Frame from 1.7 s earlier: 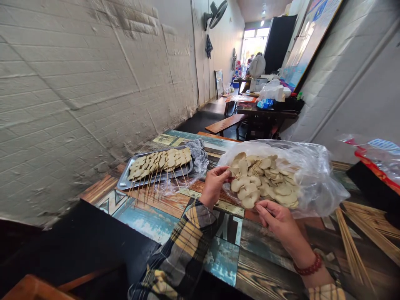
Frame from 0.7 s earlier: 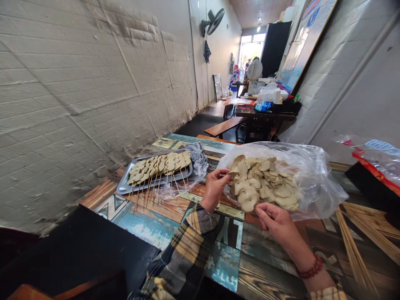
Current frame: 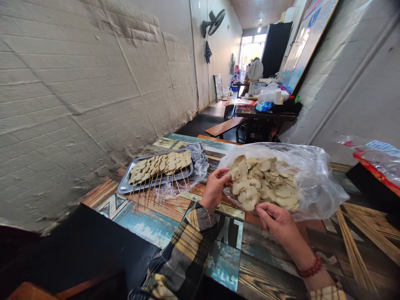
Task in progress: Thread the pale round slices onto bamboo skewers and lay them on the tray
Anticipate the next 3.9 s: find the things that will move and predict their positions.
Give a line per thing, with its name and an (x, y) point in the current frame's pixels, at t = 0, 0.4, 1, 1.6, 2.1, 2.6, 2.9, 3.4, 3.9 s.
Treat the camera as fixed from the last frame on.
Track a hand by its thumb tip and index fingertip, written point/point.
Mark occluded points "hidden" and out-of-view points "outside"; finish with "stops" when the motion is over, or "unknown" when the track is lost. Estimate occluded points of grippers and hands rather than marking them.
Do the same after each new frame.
pale round slice: (234, 175) (234, 177) (235, 177) (237, 178) (238, 181) (238, 182) (238, 182) (238, 182) (235, 186)
left hand: (234, 175)/(230, 173) (234, 174)/(230, 175) (235, 177)/(232, 177) (238, 178)/(233, 179) (238, 175)/(237, 179) (238, 176)/(233, 180) (236, 174)/(238, 178) (238, 176)/(238, 178) (230, 169)/(232, 174)

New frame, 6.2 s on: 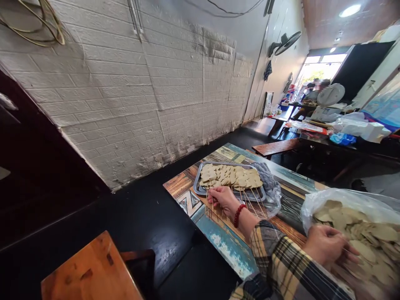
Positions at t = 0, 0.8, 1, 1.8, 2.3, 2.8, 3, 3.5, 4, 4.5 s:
bamboo skewer loaded with slices: (209, 182) (214, 173) (214, 173) hidden hidden hidden hidden hidden hidden hidden
right hand: (205, 188)/(209, 193) (234, 205)/(234, 211) (324, 240)/(313, 242) unknown

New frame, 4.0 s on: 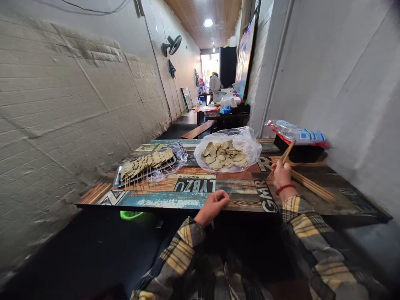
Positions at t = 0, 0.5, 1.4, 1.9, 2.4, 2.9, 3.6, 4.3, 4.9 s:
small bunch of bamboo skewers: (282, 161) (268, 172) (273, 176) stops
single bamboo skewer: hidden (227, 187) (224, 189) (224, 185) (221, 179) (221, 171) hidden hidden hidden
clear plastic bag of pale slices: (227, 151) (227, 151) (227, 151) (227, 151) (227, 151) (227, 151) (229, 156) (227, 156) (228, 160)
left hand: (232, 200)/(228, 204) (227, 194)/(224, 199) (224, 197)/(222, 199) (222, 193)/(221, 197) (218, 180)/(218, 185) (215, 170)/(214, 176) (214, 161)/(213, 165) (215, 163)/(214, 166) (213, 159)/(213, 164)
right hand: (269, 159)/(271, 159) (265, 171)/(262, 168) (233, 189)/(232, 191) (232, 187)/(232, 190) (232, 186)/(231, 189) (225, 177)/(221, 179) (224, 142)/(224, 137) (224, 134)/(225, 140) (226, 155)/(224, 157)

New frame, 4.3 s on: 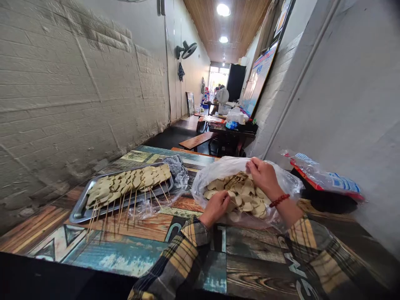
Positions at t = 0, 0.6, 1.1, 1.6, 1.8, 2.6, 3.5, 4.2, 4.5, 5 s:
single bamboo skewer: hidden hidden hidden hidden hidden hidden (264, 220) (261, 216) (258, 218) (244, 210)
clear plastic bag of pale slices: (244, 191) (245, 196) (245, 196) (243, 193) (243, 192) (254, 193) stops
left hand: (228, 198)/(227, 203) (227, 193)/(227, 201) (235, 178)/(237, 181) (237, 175)/(240, 174) (236, 177)/(239, 176) (228, 206)/(233, 192) (222, 194)/(224, 196) (223, 195)/(225, 193) (226, 199)/(225, 198) (229, 191)/(223, 189)
right hand: (247, 163)/(246, 170) (248, 194)/(244, 194) (256, 191)/(249, 194) (265, 185)/(259, 187) (263, 186)/(258, 187) (257, 192)/(254, 198) (256, 196)/(252, 199) (253, 196)/(249, 200) (249, 198)/(245, 201) (241, 207)/(235, 205)

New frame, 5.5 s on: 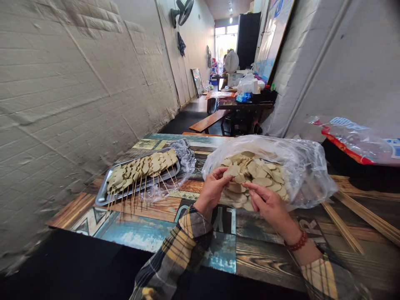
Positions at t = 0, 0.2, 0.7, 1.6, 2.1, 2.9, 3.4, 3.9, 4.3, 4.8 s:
single bamboo skewer: (251, 193) (248, 193) (246, 192) (247, 191) (243, 191) (243, 191) (243, 190) (243, 191) (242, 191) (239, 194)
pale round slice: (233, 172) (229, 171) (229, 171) (232, 173) (231, 176) (232, 180) (234, 178) (236, 180) (236, 180) (232, 179)
left hand: (235, 175)/(230, 170) (232, 175)/(227, 169) (233, 175)/(227, 170) (237, 177)/(231, 175) (234, 175)/(229, 181) (235, 179)/(232, 186) (232, 178)/(233, 185) (236, 179)/(233, 190) (238, 175)/(239, 181) (232, 171)/(230, 182)

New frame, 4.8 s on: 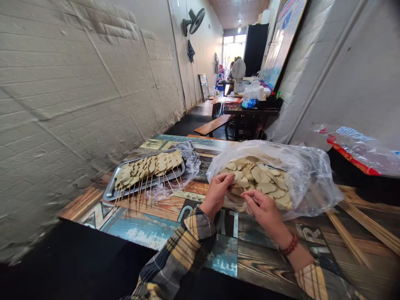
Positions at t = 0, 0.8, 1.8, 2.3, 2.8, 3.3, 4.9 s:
single bamboo skewer: (243, 197) (250, 192) (254, 190) (243, 198) stops
pale round slice: (236, 182) (249, 184) (248, 186) (238, 195) stops
left hand: (237, 174)/(235, 185) (245, 179)/(246, 185) (236, 178)/(232, 177) (228, 174)/(226, 173) (227, 174)/(225, 172) (229, 177)/(228, 175) (230, 173)/(227, 178)

